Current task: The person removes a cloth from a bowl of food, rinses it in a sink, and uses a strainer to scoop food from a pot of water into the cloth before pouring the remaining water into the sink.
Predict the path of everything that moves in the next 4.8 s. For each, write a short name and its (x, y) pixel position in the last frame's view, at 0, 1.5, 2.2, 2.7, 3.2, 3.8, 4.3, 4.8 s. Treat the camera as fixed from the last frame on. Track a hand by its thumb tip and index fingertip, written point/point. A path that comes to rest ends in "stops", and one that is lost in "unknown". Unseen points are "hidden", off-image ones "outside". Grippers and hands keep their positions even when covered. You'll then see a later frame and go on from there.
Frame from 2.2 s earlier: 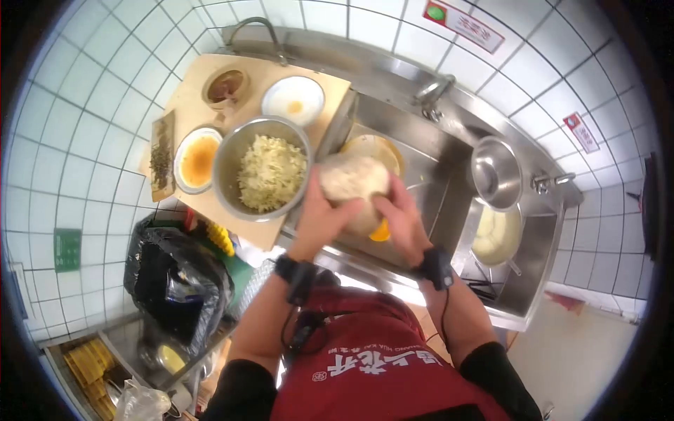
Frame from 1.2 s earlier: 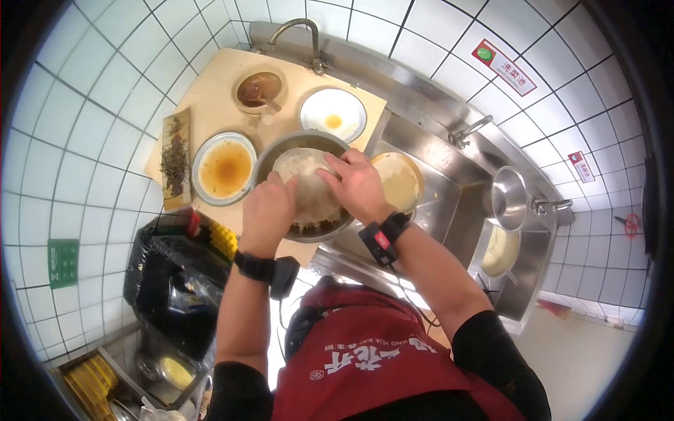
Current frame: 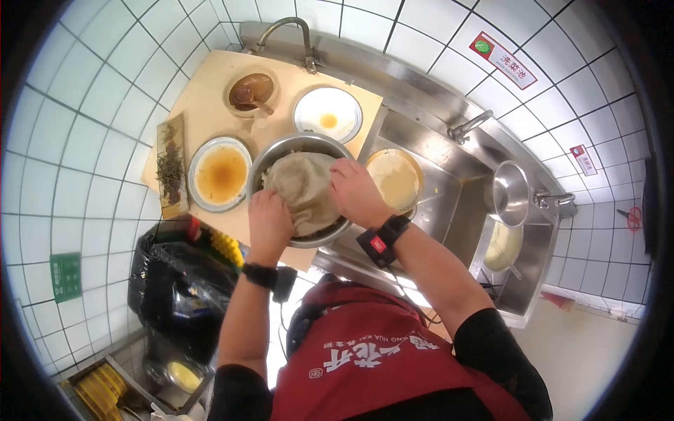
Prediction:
white straining cloth: (303, 192) (300, 167) (295, 156) (293, 145) (310, 166) (290, 147) (350, 153) (514, 237)
left hand: (285, 206)/(282, 204) (260, 177)/(261, 171) (242, 148)/(246, 138) (227, 161)/(229, 135) (275, 179)/(274, 176) (218, 143)/(228, 135) (258, 140)/(259, 133) (491, 238)/(487, 208)
right hand: (334, 191)/(333, 183) (344, 154)/(350, 152) (343, 131)/(349, 131) (362, 117)/(364, 112) (322, 206)/(337, 166) (372, 119)/(359, 118) (441, 131)/(428, 128) (557, 230)/(550, 223)

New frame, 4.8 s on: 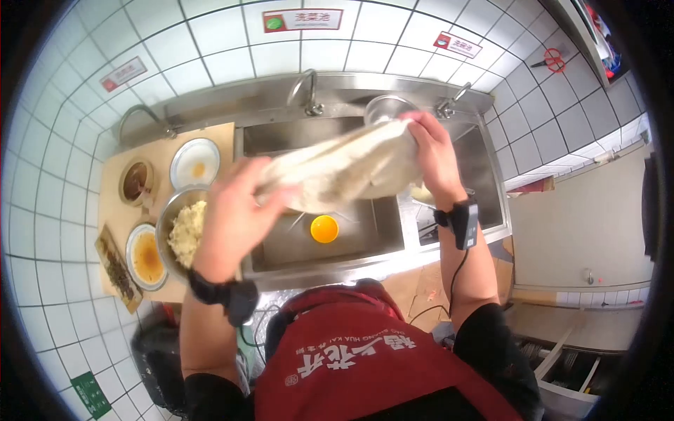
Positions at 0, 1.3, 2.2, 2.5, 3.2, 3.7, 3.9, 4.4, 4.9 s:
white straining cloth: (342, 166) (422, 247) (437, 274) (449, 245) (419, 223) (403, 229) (422, 227) (405, 228) (409, 227)
left hand: (292, 187)/(270, 164) (419, 256)/(429, 228) (417, 289)/(421, 269) (427, 238)/(427, 216) (405, 240)/(401, 237) (392, 243)/(384, 239) (428, 224)/(422, 206) (425, 251)/(419, 227) (428, 247)/(421, 235)
right hand: (414, 123)/(402, 122) (456, 219)/(454, 221) (486, 269)/(481, 254) (492, 226)/(487, 223) (462, 195)/(456, 190) (463, 193)/(466, 184) (452, 214)/(450, 209) (445, 218)/(445, 210) (443, 210)/(452, 186)

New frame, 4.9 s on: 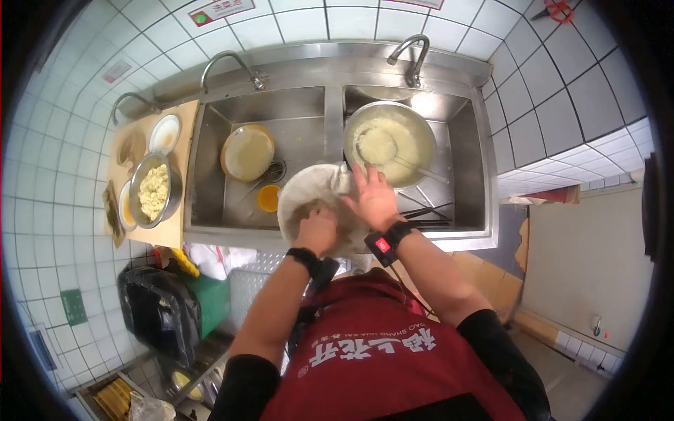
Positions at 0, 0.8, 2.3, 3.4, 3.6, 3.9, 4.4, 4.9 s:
left hand: (335, 235)/(333, 218) (330, 226)/(327, 212) (159, 241)/(158, 244) (284, 225)/(282, 213) (280, 261)/(271, 251) (289, 296)/(277, 291) (302, 298)/(294, 294) (299, 299)/(292, 296)
right hand: (346, 192)/(359, 162) (369, 206)/(376, 199) (358, 229)/(384, 227) (437, 181)/(449, 173) (428, 172)/(423, 183) (424, 170)/(419, 174) (428, 166)/(421, 170) (431, 173)/(422, 177)

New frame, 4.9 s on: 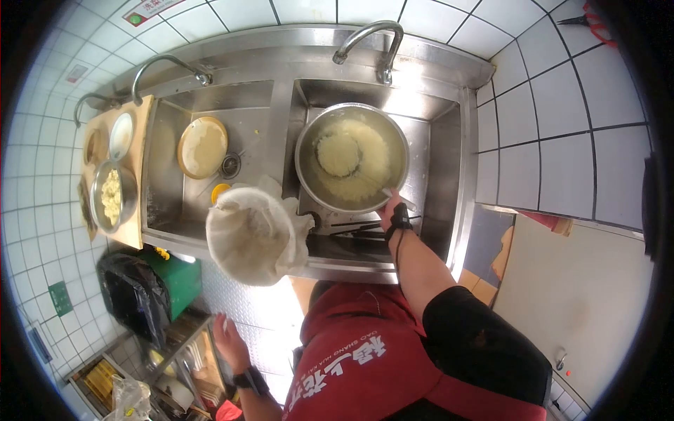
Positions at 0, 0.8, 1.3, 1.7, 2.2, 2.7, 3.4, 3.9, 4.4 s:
large steel basin of soaking chopped food: (352, 158) (359, 180) stops
long-handled wire strainer: (359, 168) (363, 191) stops
right hand: (394, 188)/(385, 189) (400, 209)/(392, 212) (400, 207)/(391, 210) (400, 208)/(390, 211) (402, 205)/(393, 209) (403, 203)/(395, 210) stops

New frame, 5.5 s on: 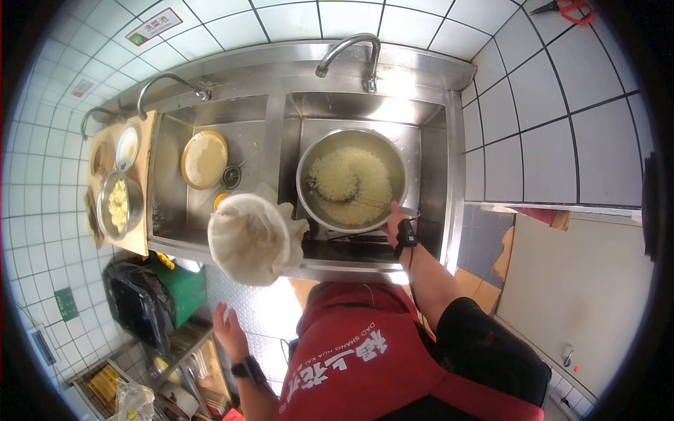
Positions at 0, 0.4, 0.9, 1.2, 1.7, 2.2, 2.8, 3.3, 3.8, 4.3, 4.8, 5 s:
right hand: (393, 202)/(387, 211) (393, 201)/(386, 208) (394, 199)/(387, 209) (395, 197)/(387, 207) (396, 197)/(389, 202) (397, 194)/(391, 199) (401, 190)/(391, 196) (403, 187)/(393, 192) stops

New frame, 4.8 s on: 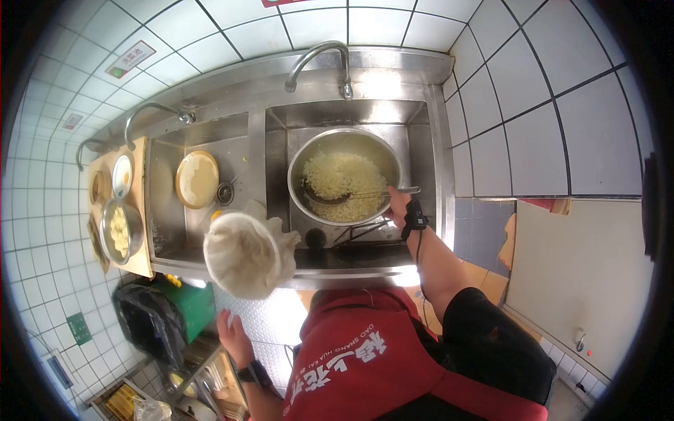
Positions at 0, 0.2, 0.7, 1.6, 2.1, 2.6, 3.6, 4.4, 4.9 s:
right hand: (391, 186)/(383, 192) (391, 186)/(384, 192) (392, 183)/(385, 190) (392, 181)/(386, 186) (392, 175)/(385, 183) (392, 174)/(385, 182) (390, 171)/(384, 179) stops

